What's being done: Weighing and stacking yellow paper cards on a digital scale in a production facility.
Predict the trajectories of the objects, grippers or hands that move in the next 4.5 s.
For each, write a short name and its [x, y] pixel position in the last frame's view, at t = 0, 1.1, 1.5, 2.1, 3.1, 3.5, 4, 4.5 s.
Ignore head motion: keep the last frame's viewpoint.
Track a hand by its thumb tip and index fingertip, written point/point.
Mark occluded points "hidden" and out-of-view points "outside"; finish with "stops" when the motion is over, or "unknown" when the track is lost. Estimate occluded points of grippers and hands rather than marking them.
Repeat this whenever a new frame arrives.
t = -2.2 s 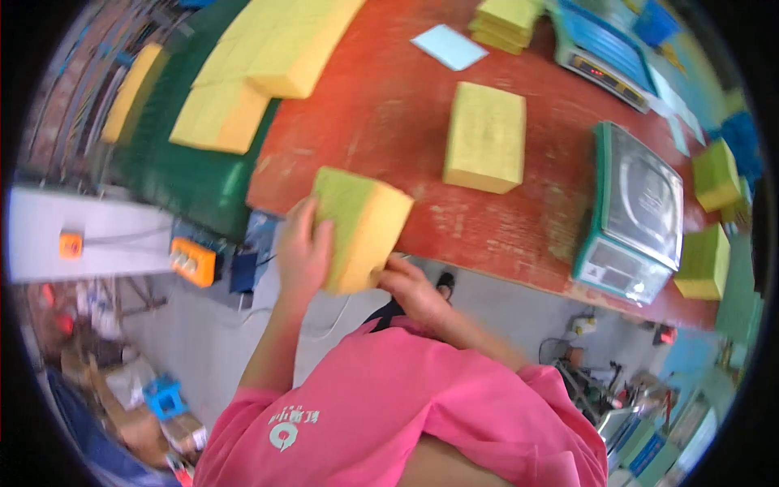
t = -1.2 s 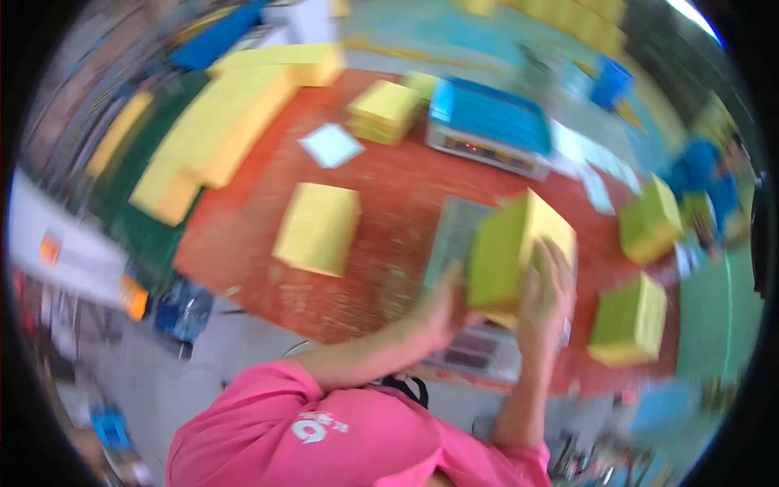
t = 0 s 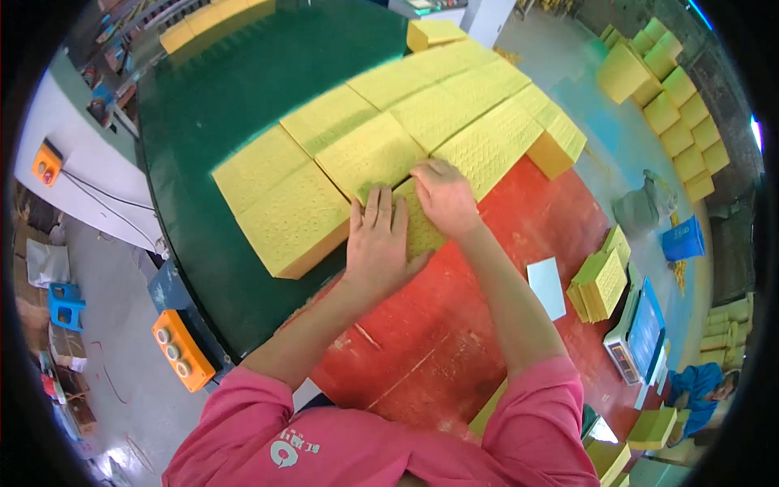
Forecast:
thick stack of yellow paper cards: hidden [595, 471] [595, 471] [595, 471] [595, 471] [595, 471] [595, 471] [569, 474]
thick stack of yellow paper cards: [414, 219] [389, 402] [369, 395] [365, 429] [626, 461] [625, 460] [624, 456] [626, 447]
left hand: [427, 251]/[400, 200] [361, 417]/[373, 395] [329, 405]/[336, 379] [322, 418]/[343, 400] [644, 475]/[640, 449] [643, 471]/[639, 445] [641, 463]/[634, 440] [619, 453]/[618, 442]
right hand: [419, 180]/[419, 174] [403, 423]/[420, 411] [387, 427]/[409, 409] [395, 466]/[417, 437] [628, 461]/[622, 454] [627, 461]/[620, 455] [622, 461]/[617, 451] [620, 457]/[624, 441]

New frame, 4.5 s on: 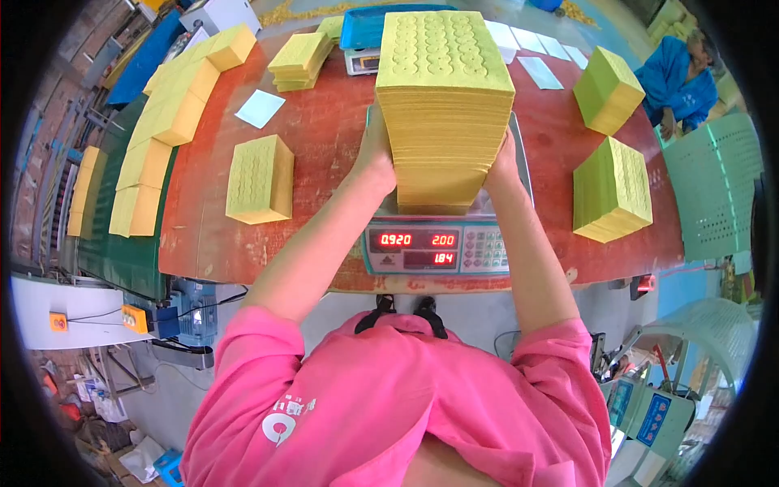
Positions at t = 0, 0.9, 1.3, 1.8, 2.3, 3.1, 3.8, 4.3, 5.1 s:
thin bunch of embossed yellow cards: hidden hidden hidden hidden [447, 47] [466, 182] [564, 220] [629, 168] [621, 179]
left hand: [398, 95]/[418, 96] [339, 183]/[356, 161] [352, 191]/[363, 169] [415, 111]/[409, 56] [424, 97]/[430, 66] [402, 254]/[419, 229] [511, 221]/[513, 218] [605, 168]/[601, 170] [602, 180]/[595, 167]
right hand: [482, 108]/[471, 94] [549, 206]/[524, 195] [548, 214]/[528, 206] [536, 215]/[517, 212] [515, 217]/[499, 210] [529, 235]/[491, 190] [588, 263]/[592, 226] [645, 190]/[655, 172] [635, 194]/[638, 182]

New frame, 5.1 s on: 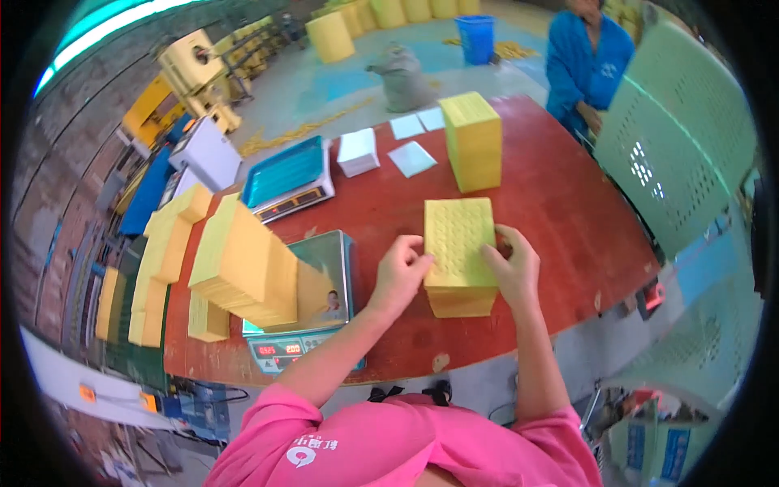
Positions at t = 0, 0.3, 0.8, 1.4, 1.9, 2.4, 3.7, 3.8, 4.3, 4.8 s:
left hand: [429, 256]/[423, 246] [429, 254]/[422, 242] [435, 271]/[415, 250] [358, 378]/[358, 371] [199, 325]/[201, 323] [193, 278]/[189, 269] [208, 277]/[205, 271] [208, 275]/[204, 270] [210, 280]/[204, 274] [199, 284]/[194, 281]
right hand: [487, 249]/[496, 230] [486, 245]/[493, 228] [500, 239]/[499, 227] [378, 291]/[368, 281] [309, 315]/[302, 308] [308, 326]/[302, 317] [302, 327]/[295, 321] [301, 326]/[294, 320] [301, 324]/[294, 318] [295, 323]/[291, 317]

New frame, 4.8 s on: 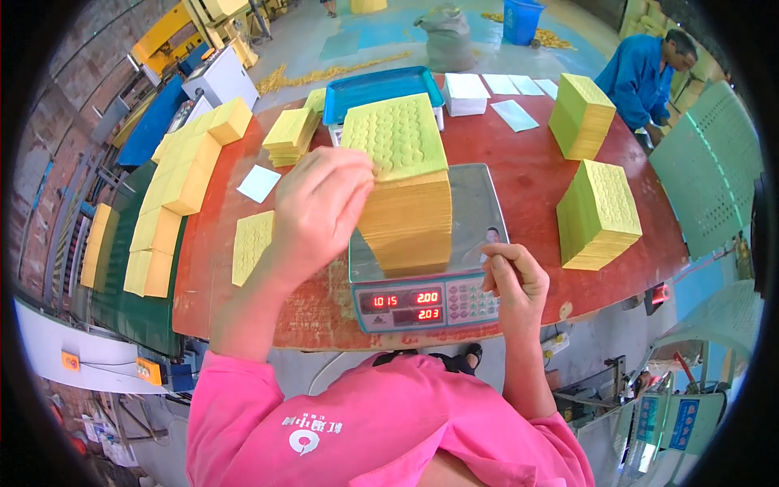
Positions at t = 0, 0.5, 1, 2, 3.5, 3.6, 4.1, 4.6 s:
thin bunch of embossed yellow cards: [393, 138] [551, 218] [612, 187] [616, 199] [616, 199] [616, 199] [616, 199] hidden
thin bunch of embossed yellow cards: hidden hidden hidden hidden [398, 136] [397, 134] [474, 189] [617, 192]
left hand: [373, 188]/[371, 181] [519, 285]/[519, 256] [591, 191]/[590, 200] [579, 285]/[578, 281] [392, 173]/[392, 163] [391, 171]/[392, 161] [480, 254]/[484, 252] [587, 223]/[582, 222]
right hand: [502, 258]/[490, 251] [569, 257]/[565, 226] [626, 203]/[626, 189] [634, 211]/[640, 190] [516, 232]/[512, 226] [516, 231]/[511, 225] [546, 213]/[519, 198] [639, 202]/[635, 181]

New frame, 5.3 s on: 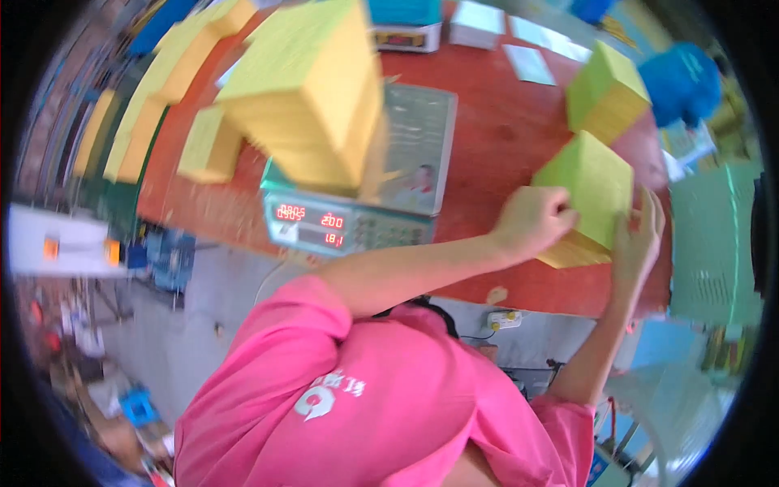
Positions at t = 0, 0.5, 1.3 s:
thick stack of yellow paper cards: [304, 79] [304, 79] [312, 121]
left hand: [572, 216]/[557, 215] [369, 229]/[365, 223] [261, 97]/[295, 106]
right hand: [627, 213]/[636, 191] [558, 195]/[558, 173] [401, 172]/[413, 155]

